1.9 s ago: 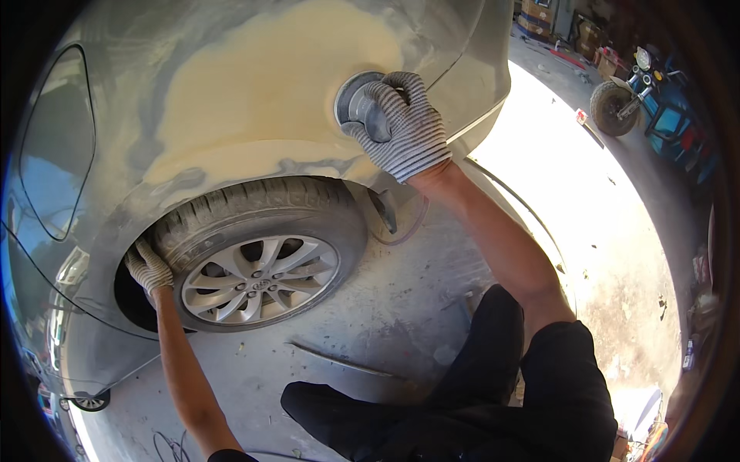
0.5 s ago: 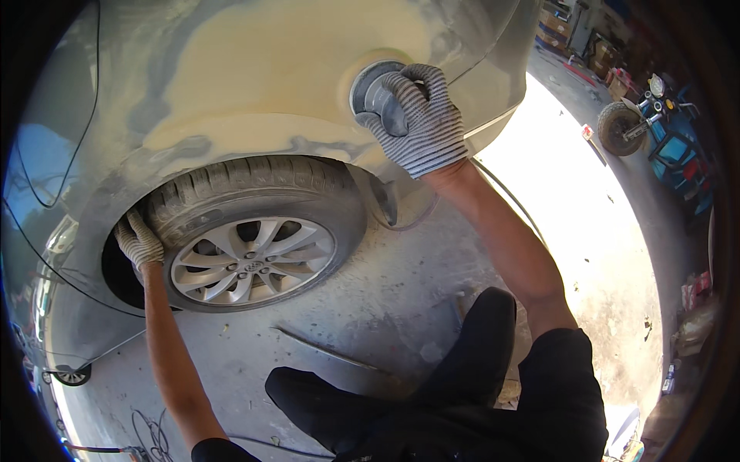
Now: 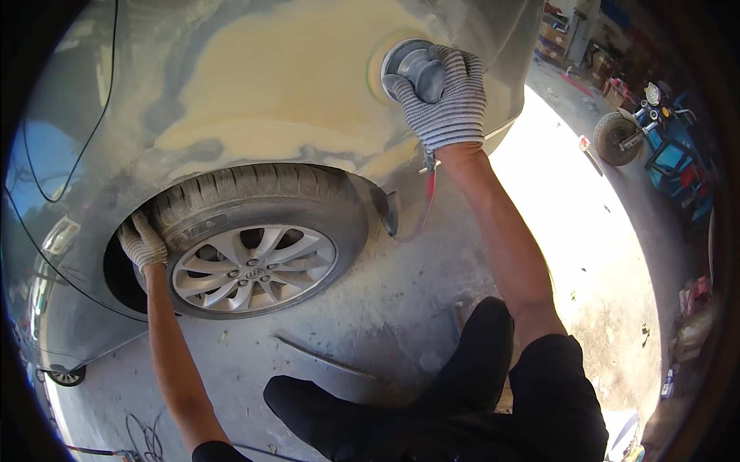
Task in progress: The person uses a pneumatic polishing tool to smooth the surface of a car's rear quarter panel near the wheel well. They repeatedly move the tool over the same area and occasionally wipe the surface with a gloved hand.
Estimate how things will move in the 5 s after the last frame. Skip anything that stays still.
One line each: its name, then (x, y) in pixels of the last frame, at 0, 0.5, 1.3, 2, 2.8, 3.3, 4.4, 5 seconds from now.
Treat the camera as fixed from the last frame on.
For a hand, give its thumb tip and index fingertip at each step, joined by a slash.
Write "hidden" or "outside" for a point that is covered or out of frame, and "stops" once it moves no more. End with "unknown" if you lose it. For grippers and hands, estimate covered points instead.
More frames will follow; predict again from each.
gray pneumatic orbital sander: (417, 74) (380, 93) (405, 67) (401, 64) (387, 48) (379, 55) (390, 28) (363, 42)
right hand: (393, 80)/(429, 56) (366, 109)/(398, 72) (381, 79)/(418, 52) (379, 80)/(412, 45) (362, 63)/(403, 27) (359, 72)/(396, 32) (362, 41)/(405, 3) (345, 65)/(383, 16)

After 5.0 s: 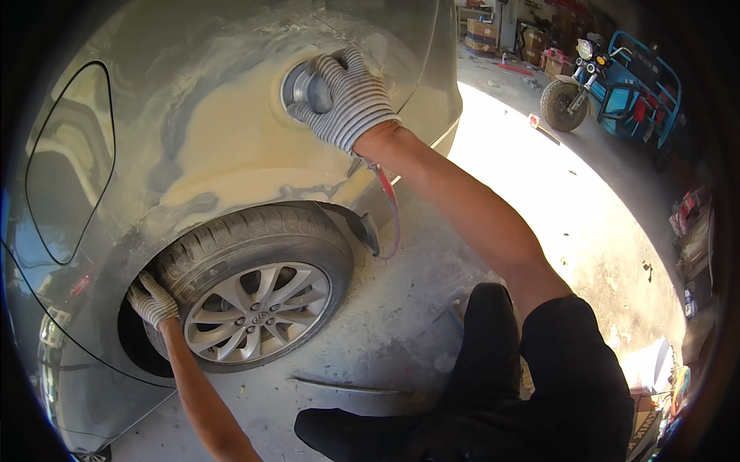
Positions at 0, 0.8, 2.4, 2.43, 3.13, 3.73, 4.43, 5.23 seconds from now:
gray pneumatic orbital sander: (312, 90) (342, 61) (281, 118) (283, 117) (234, 129) (224, 113) (300, 70) (287, 120)
right hand: (302, 113)/(323, 64) (306, 90)/(325, 57) (275, 120)/(282, 78) (278, 118)/(284, 76) (236, 148)/(231, 97) (227, 131)/(222, 86) (285, 93)/(303, 49) (284, 129)/(295, 89)

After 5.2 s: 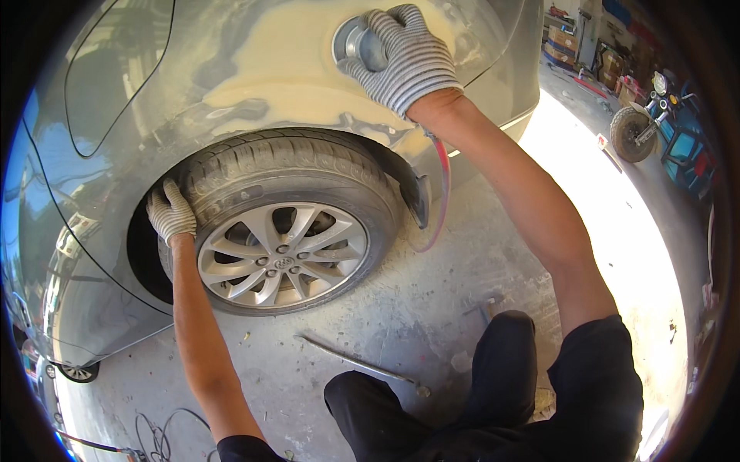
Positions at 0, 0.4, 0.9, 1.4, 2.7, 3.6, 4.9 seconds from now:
gray pneumatic orbital sander: (364, 46) (367, 52) (404, 44) (407, 66) (435, 101) (441, 96) (442, 99)
left hand: (170, 178)/(160, 182) (170, 178)/(161, 181) (169, 177)/(161, 183) (165, 179)/(158, 185) (159, 181)/(148, 188) stops
right hand: (360, 55)/(378, 19) (361, 65)/(380, 26) (386, 57)/(417, 23) (393, 79)/(420, 43) (422, 104)/(452, 81) (423, 104)/(458, 82) (423, 106)/(460, 83)

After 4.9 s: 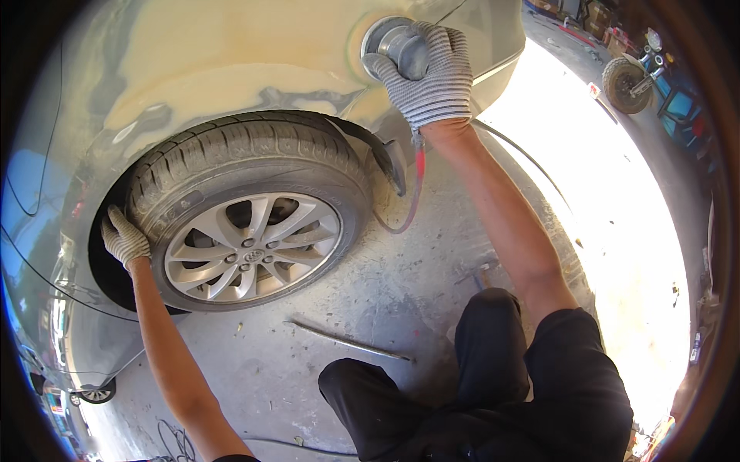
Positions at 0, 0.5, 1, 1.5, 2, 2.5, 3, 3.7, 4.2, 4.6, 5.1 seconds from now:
right hand: (373, 62)/(417, 27) (372, 65)/(412, 30) (377, 58)/(421, 26) (378, 56)/(422, 25) (377, 55)/(420, 27) (372, 64)/(417, 33) (374, 67)/(424, 35) (375, 69)/(420, 39) (377, 73)/(421, 45) (378, 64)/(422, 37) (370, 55)/(414, 24)

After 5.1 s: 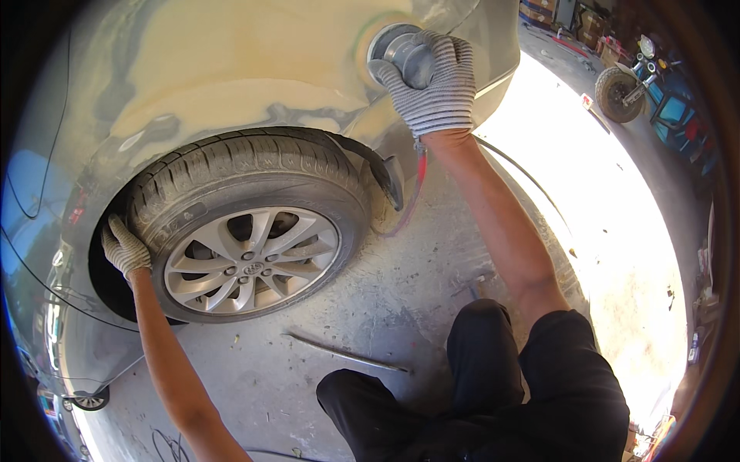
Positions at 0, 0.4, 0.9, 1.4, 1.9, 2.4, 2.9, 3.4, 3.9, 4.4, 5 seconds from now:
gray pneumatic orbital sander: (402, 57) (385, 60) (379, 58) (374, 43) (451, 76) (454, 206) (443, 209) (437, 211) (446, 210) stops
left hand: (112, 214)/(112, 216) (112, 214)/(113, 216) (114, 213)/(115, 215) (115, 213)/(114, 214) (119, 214)/(116, 213) (236, 231)/(213, 200) outside (357, 97)/(373, 47) (368, 5)/outside outside (364, 84)/(384, 33)
right hand: (372, 74)/(414, 43) (363, 73)/(406, 38) (356, 75)/(393, 37) (347, 67)/(384, 27) (427, 80)/(470, 61) (443, 203)/(462, 197) (433, 207)/(452, 198) (428, 208)/(446, 200) (436, 207)/(456, 199) stops

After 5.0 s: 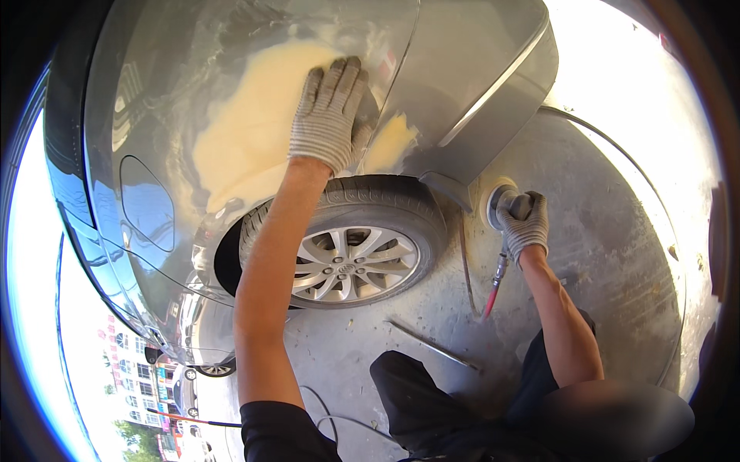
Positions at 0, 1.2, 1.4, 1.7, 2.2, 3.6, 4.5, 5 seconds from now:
gray pneumatic orbital sander: (510, 206) (510, 207) (511, 203) (438, 131) (349, 62) (348, 69) (350, 58) (348, 88)
left hand: (371, 119)/(362, 70) (347, 102)/(326, 52) (339, 124)/(318, 74) (307, 191)/(280, 159) (280, 236)/(258, 217) (260, 210)/(259, 207) stops
right hand: (502, 208)/(525, 194) (503, 208)/(521, 191) (503, 205)/(521, 186) (431, 139)/(451, 107) (346, 78)/(360, 40) (344, 84)/(355, 36) (344, 85)/(352, 40) (345, 111)/(353, 67)

